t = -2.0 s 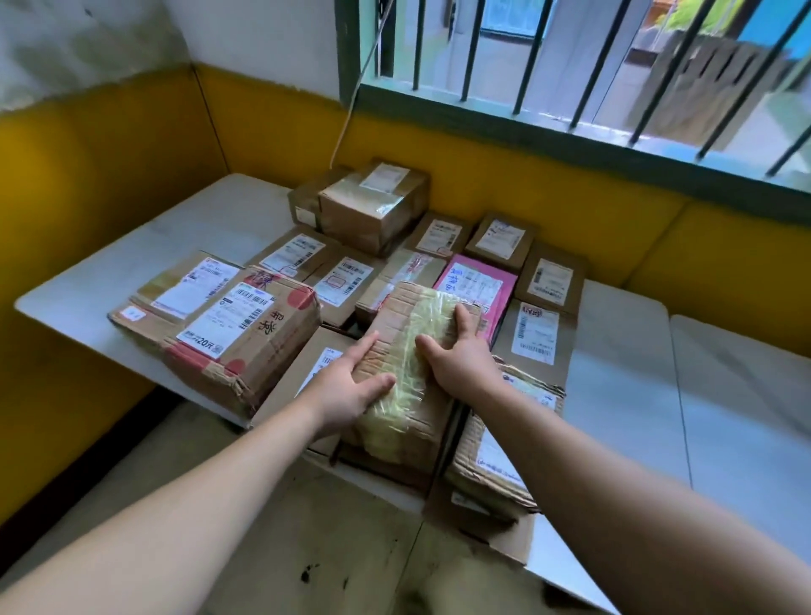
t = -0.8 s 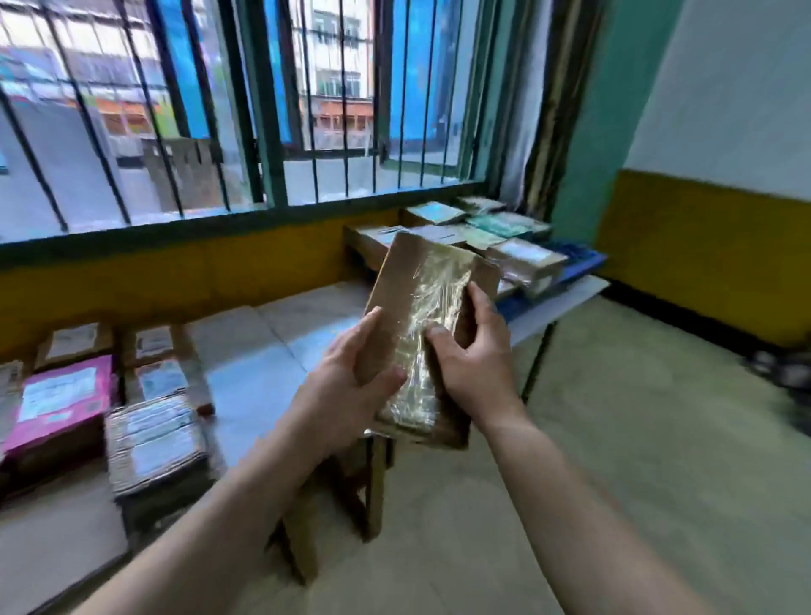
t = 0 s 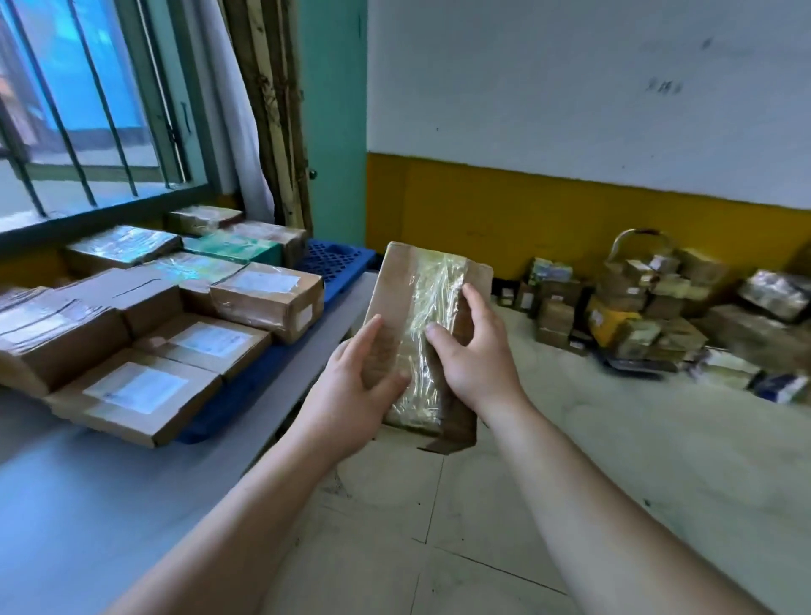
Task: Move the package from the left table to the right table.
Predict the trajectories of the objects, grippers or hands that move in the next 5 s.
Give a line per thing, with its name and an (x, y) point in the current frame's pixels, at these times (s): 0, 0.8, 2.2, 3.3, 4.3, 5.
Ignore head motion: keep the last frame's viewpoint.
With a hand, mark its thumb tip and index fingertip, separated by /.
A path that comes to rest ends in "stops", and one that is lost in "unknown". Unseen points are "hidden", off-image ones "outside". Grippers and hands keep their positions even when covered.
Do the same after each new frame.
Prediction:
cardboard box with yellow tape: (422, 340) (453, 240) (317, 253) (306, 262) stops
left hand: (406, 364)/(376, 304) (446, 247)/(427, 217) (328, 244)/(294, 239) (277, 262)/(234, 254) outside unknown
right hand: (431, 318)/(464, 277) (459, 221)/(477, 202) (307, 234)/(294, 224) (252, 233)/(236, 220) outside unknown

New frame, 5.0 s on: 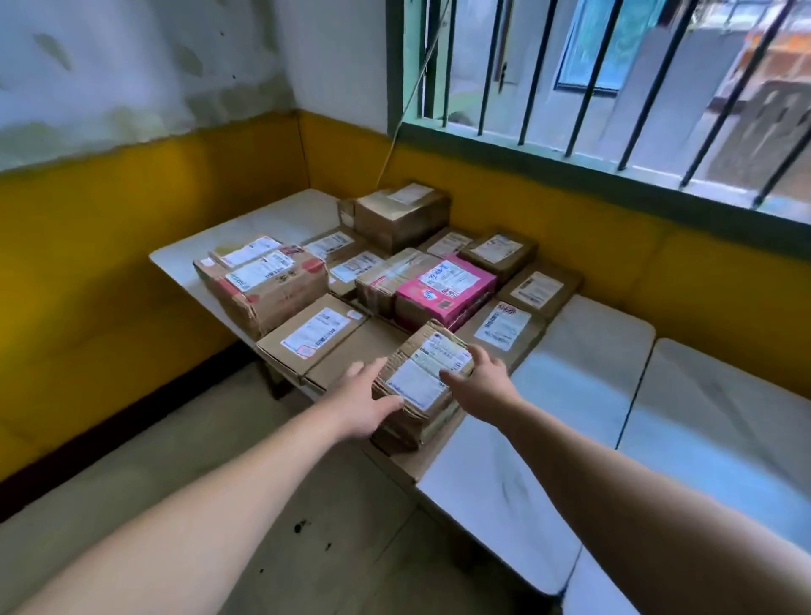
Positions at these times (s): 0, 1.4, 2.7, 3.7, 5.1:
small worn box with large white label: (424, 378) (491, 469) hidden hidden hidden
left hand: (399, 396)/(382, 352) (453, 484)/(491, 415) unknown
right hand: (439, 368)/(466, 343) (522, 465)/(605, 462) unknown

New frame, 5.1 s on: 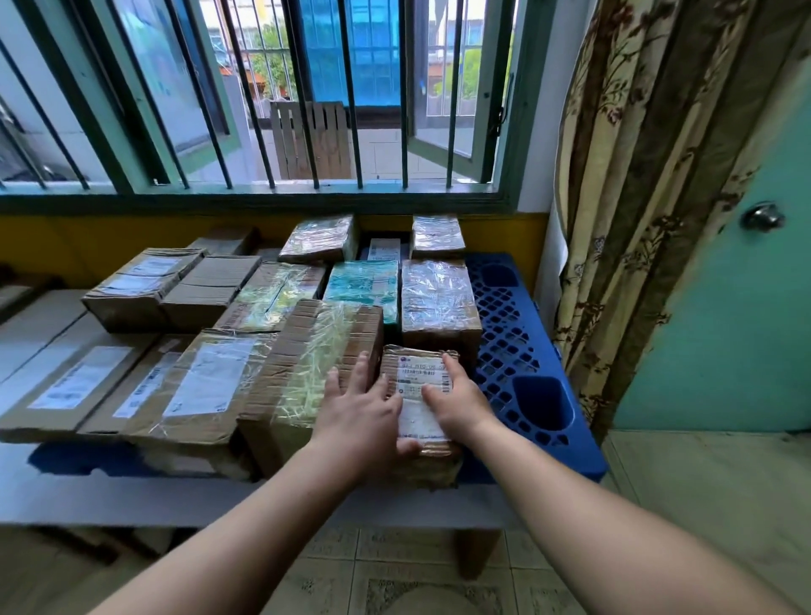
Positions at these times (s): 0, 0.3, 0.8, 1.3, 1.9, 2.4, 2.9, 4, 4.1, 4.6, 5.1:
small worn box with large white label: (422, 408) (419, 390) (405, 388) (405, 388) hidden hidden hidden hidden hidden hidden hidden
left hand: (423, 433)/(402, 379) (426, 413)/(414, 365) (256, 385)/(248, 333) outside outside outside outside outside outside outside outside
right hand: (422, 383)/(443, 351) (422, 362)/(441, 336) (322, 311)/(356, 277) outside/(21, 341) outside outside outside outside outside outside outside

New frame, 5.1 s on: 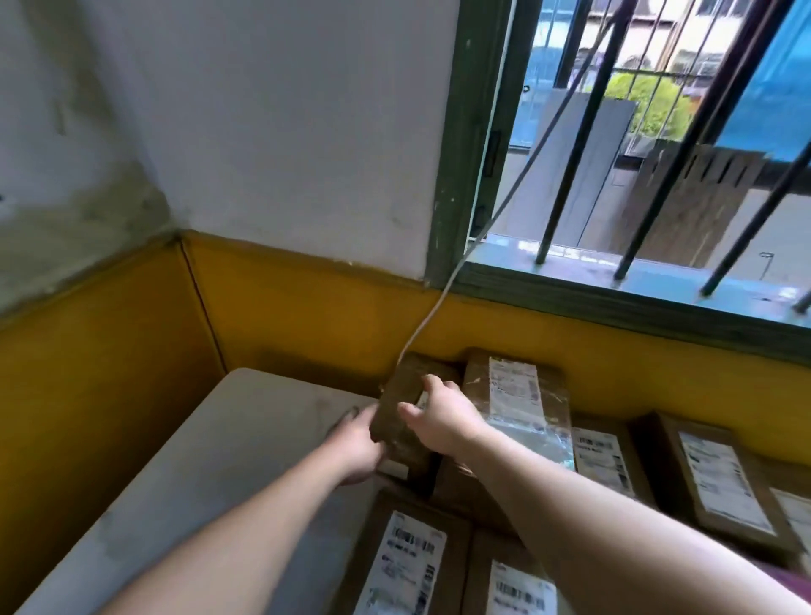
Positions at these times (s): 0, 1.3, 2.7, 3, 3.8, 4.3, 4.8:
small ribbed brown box: (408, 412) (492, 356) hidden hidden hidden hidden hidden
left hand: (395, 441)/(386, 403) (504, 418)/(437, 319) unknown
right hand: (399, 399)/(425, 371) (474, 343)/(530, 286) unknown

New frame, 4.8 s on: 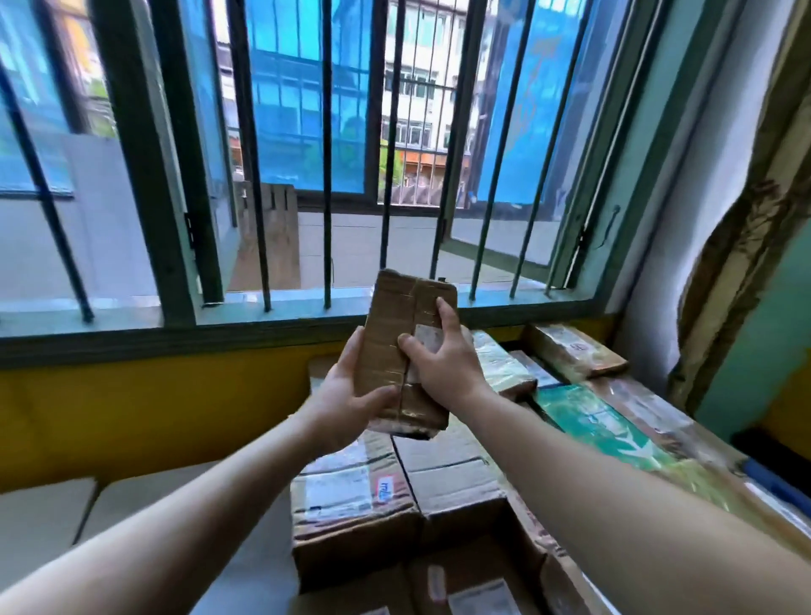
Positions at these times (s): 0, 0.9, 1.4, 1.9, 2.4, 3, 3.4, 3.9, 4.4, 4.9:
small ribbed brown box: (405, 351) (340, 355) (337, 363) (354, 361) stops
left hand: (398, 385)/(369, 318) (341, 368)/(310, 331) (340, 367)/(311, 337) (202, 385)/(165, 332) unknown
right hand: (404, 331)/(438, 295) (335, 339)/(351, 313) (333, 347)/(346, 328) (196, 327)/(228, 293) unknown

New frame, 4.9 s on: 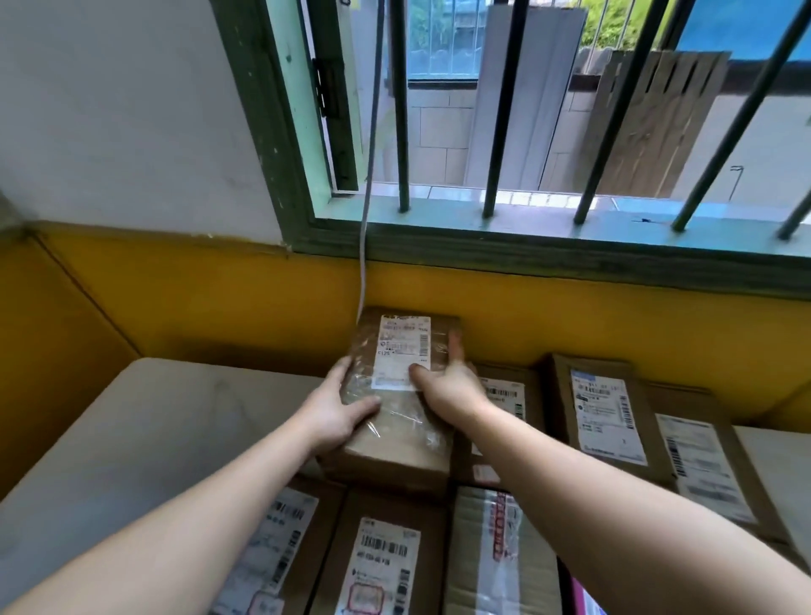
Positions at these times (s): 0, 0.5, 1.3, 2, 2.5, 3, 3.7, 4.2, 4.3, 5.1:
large brown box with clear tape and label: (399, 393) (401, 369) hidden hidden hidden hidden hidden hidden hidden outside
left hand: (380, 398)/(348, 352) (351, 432)/(311, 327) unknown
right hand: (411, 364)/(457, 324) (412, 353)/(482, 280) unknown

